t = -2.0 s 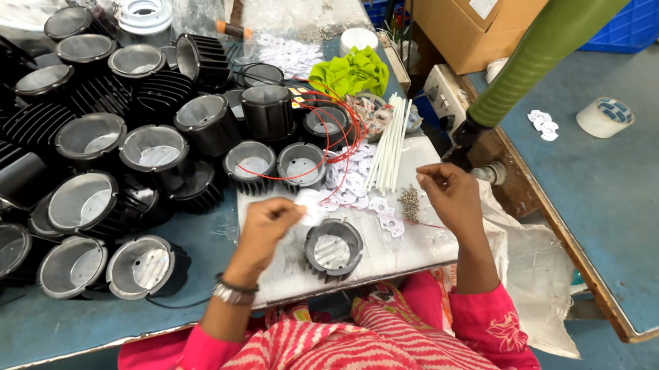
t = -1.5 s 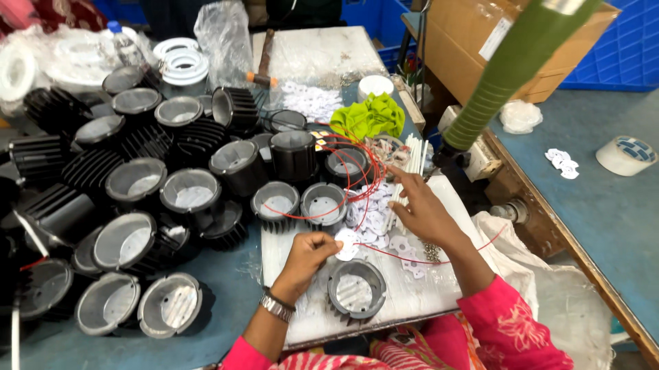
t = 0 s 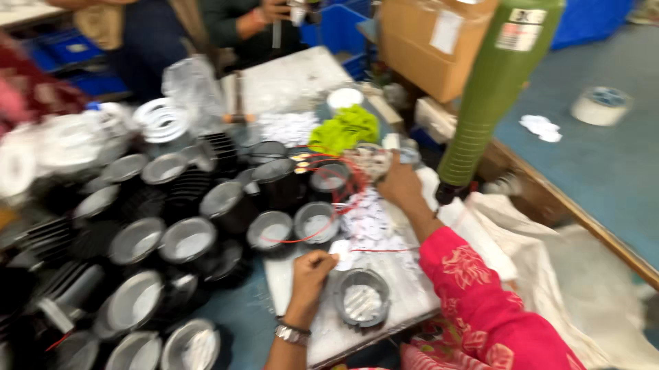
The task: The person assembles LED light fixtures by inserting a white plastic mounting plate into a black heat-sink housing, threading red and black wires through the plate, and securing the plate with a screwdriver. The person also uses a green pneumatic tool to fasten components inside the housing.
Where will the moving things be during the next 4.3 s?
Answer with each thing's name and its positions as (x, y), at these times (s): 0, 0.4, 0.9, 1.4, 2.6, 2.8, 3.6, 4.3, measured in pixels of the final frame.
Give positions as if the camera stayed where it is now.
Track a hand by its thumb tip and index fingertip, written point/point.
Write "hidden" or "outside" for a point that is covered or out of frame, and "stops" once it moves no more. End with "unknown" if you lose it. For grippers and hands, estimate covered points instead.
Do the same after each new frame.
white LED mounting plate with red and black wires: (341, 255) (352, 246) (349, 253) stops
bundle of white sleeve tubes: (396, 159) (386, 149) (403, 170) (413, 195) (402, 236) (407, 233) stops
left hand: (337, 259)/(337, 266) (347, 250)/(347, 256) (345, 256)/(343, 263) (343, 255)/(342, 262) (340, 261)/(341, 267) (342, 260)/(343, 267) (347, 258)/(346, 268) (340, 256)/(340, 265)
right hand: (379, 185)/(397, 146) (386, 172)/(398, 140) (399, 173)/(410, 136) (441, 226)/(429, 186) (382, 232)/(388, 186) (417, 174)/(424, 158) (419, 134)/(425, 135) (405, 140)/(410, 139)

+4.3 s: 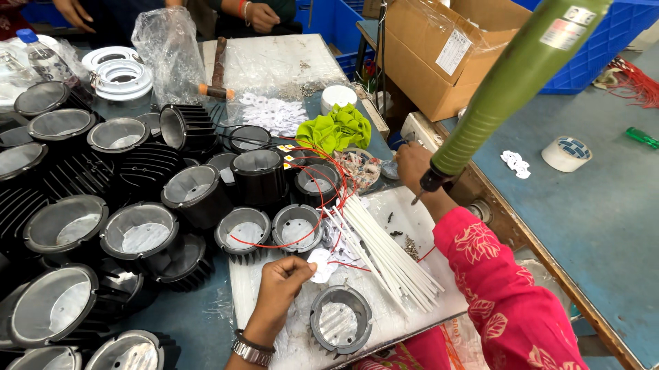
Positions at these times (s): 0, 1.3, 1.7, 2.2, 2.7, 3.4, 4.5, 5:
white LED mounting plate with red and black wires: (321, 265) (324, 260) (324, 262) (325, 263) (325, 263) (325, 263) (335, 254) (334, 253)
thin paste applicator stick: hidden (404, 164) (399, 159) (395, 158) (389, 161) (399, 160) (360, 238) (344, 249)
left hand: (313, 267)/(311, 277) (314, 264)/(317, 269) (314, 266)/(318, 270) (315, 266)/(319, 270) (316, 267)/(319, 271) (316, 266)/(319, 270) (322, 257)/(327, 262) (321, 255)/(325, 259)
right hand: (394, 154)/(399, 154) (413, 163)/(409, 160) (402, 153)/(403, 152) (396, 149)/(397, 149) (389, 152)/(390, 153) (398, 151)/(399, 149) (373, 245)/(370, 234) (356, 255)/(351, 245)

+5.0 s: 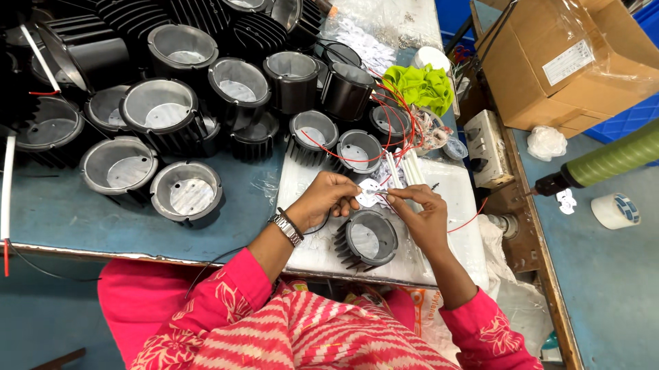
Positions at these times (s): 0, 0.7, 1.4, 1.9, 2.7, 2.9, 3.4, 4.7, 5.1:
white LED mounting plate with red and black wires: (369, 192) (368, 195) (365, 196) (365, 197) (360, 201) (365, 201) (375, 229) (344, 256) (303, 309)
thin paste applicator stick: (382, 191) (381, 193) (381, 191) (383, 191) (461, 151) hidden hidden hidden hidden
left hand: (357, 189)/(358, 195) (356, 191)/(358, 196) (354, 193)/(355, 198) (353, 194)/(355, 199) (348, 198)/(349, 202) (353, 200)/(353, 203) (362, 229)/(361, 230) (330, 255)/(330, 258) (291, 303)/(288, 303)
right hand: (390, 200)/(390, 191) (392, 203)/(388, 197) (393, 200)/(392, 195) (394, 200)/(393, 192) (463, 152)/(468, 149) (453, 167)/(464, 151) (397, 236)/(389, 219) (402, 273)/(390, 216) (349, 275)/(374, 252)

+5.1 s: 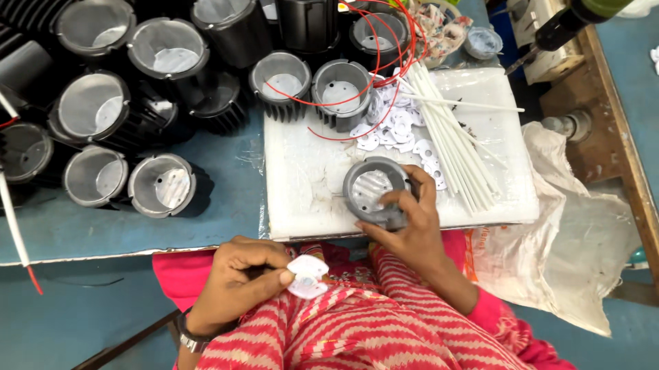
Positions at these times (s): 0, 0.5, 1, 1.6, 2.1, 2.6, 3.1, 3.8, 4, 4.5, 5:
white LED mounting plate with red and black wires: (307, 276) (389, 210) (384, 200) (371, 185) (366, 188) (341, 189) (342, 186) (379, 185) (380, 185) (380, 186) (375, 188)
black heat-sink housing: (377, 192) (380, 178) stops
left hand: (291, 273)/(291, 272) (372, 215)/(373, 212) (366, 207)/(371, 200) (392, 252)/(345, 212) (396, 244)/(372, 200) (354, 239)/(348, 199) (344, 222)/(342, 200) (381, 221)/(388, 196) (383, 223)/(388, 199) (381, 226)/(387, 201) (373, 228)/(383, 201)
right hand: (363, 227)/(385, 198) (408, 224)/(397, 207) (402, 199)/(391, 194) (390, 188)/(380, 188) (393, 195)/(387, 190) (359, 196)/(364, 190) (365, 194)/(367, 189) (478, 212)/(473, 210) (476, 201)/(472, 200) (487, 162)/(492, 154) (449, 174)/(480, 133)

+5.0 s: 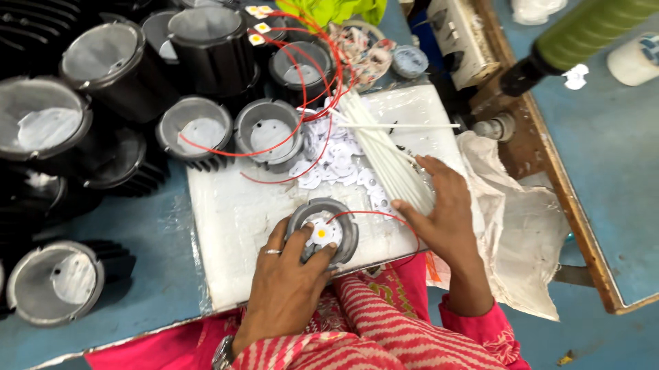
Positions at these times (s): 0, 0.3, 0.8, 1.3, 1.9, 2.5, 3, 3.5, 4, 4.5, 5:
white LED mounting plate with red and black wires: (323, 231) (322, 232) (326, 228) (329, 224) (340, 194) (335, 219) (335, 222) (330, 224) stops
green electric screwdriver: (587, 36) (587, 36) (587, 36) (587, 36) (587, 36) (587, 36) (587, 36) outside (539, 35) (513, 138) (456, 147)
left hand: (328, 275)/(334, 245) (328, 275)/(332, 246) (331, 272)/(334, 245) (334, 264)/(336, 241) (327, 226)/(333, 209) (340, 257)/(342, 235) (333, 255)/(339, 237) (334, 263)/(336, 241) stops
right hand: (397, 202)/(420, 159) (394, 205)/(408, 175) (392, 213)/(379, 204) (395, 204)/(391, 200) (388, 159)/(389, 153) (351, 221)/(349, 213) (347, 224)/(345, 217) outside outside/(513, 16) (657, 200)/(454, 101) (502, 198)/(399, 103)

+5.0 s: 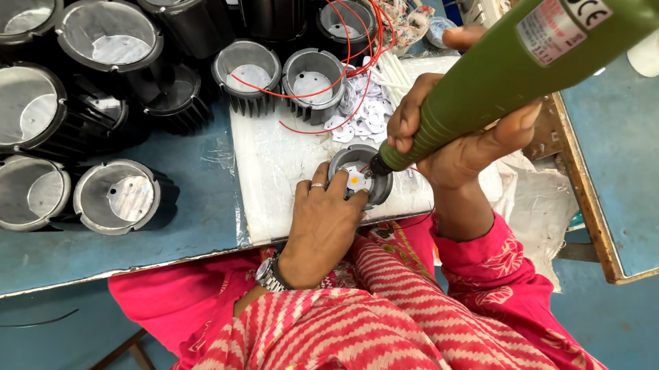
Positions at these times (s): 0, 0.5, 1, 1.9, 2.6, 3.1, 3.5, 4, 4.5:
green electric screwdriver: (505, 77) (500, 94) (518, 119) (573, 28) (602, 21) (545, 71) (533, 74) (527, 68) (493, 101)
left hand: (358, 212)/(361, 196) (355, 210)/(362, 198) (354, 211)/(364, 191) (348, 230)/(352, 209) (391, 128)/(389, 107) (379, 153)/(380, 146) (374, 160)/(373, 151) (375, 161)/(371, 147) (381, 227)/(360, 144)
right hand: (545, 118)/(450, 45) (537, 141)/(434, 74) (533, 162)/(438, 97) (600, 53)/(551, 2) outside outside/(560, 60) outside/(554, 59) (656, 86)/(534, 55) (607, 127)/(491, 50)

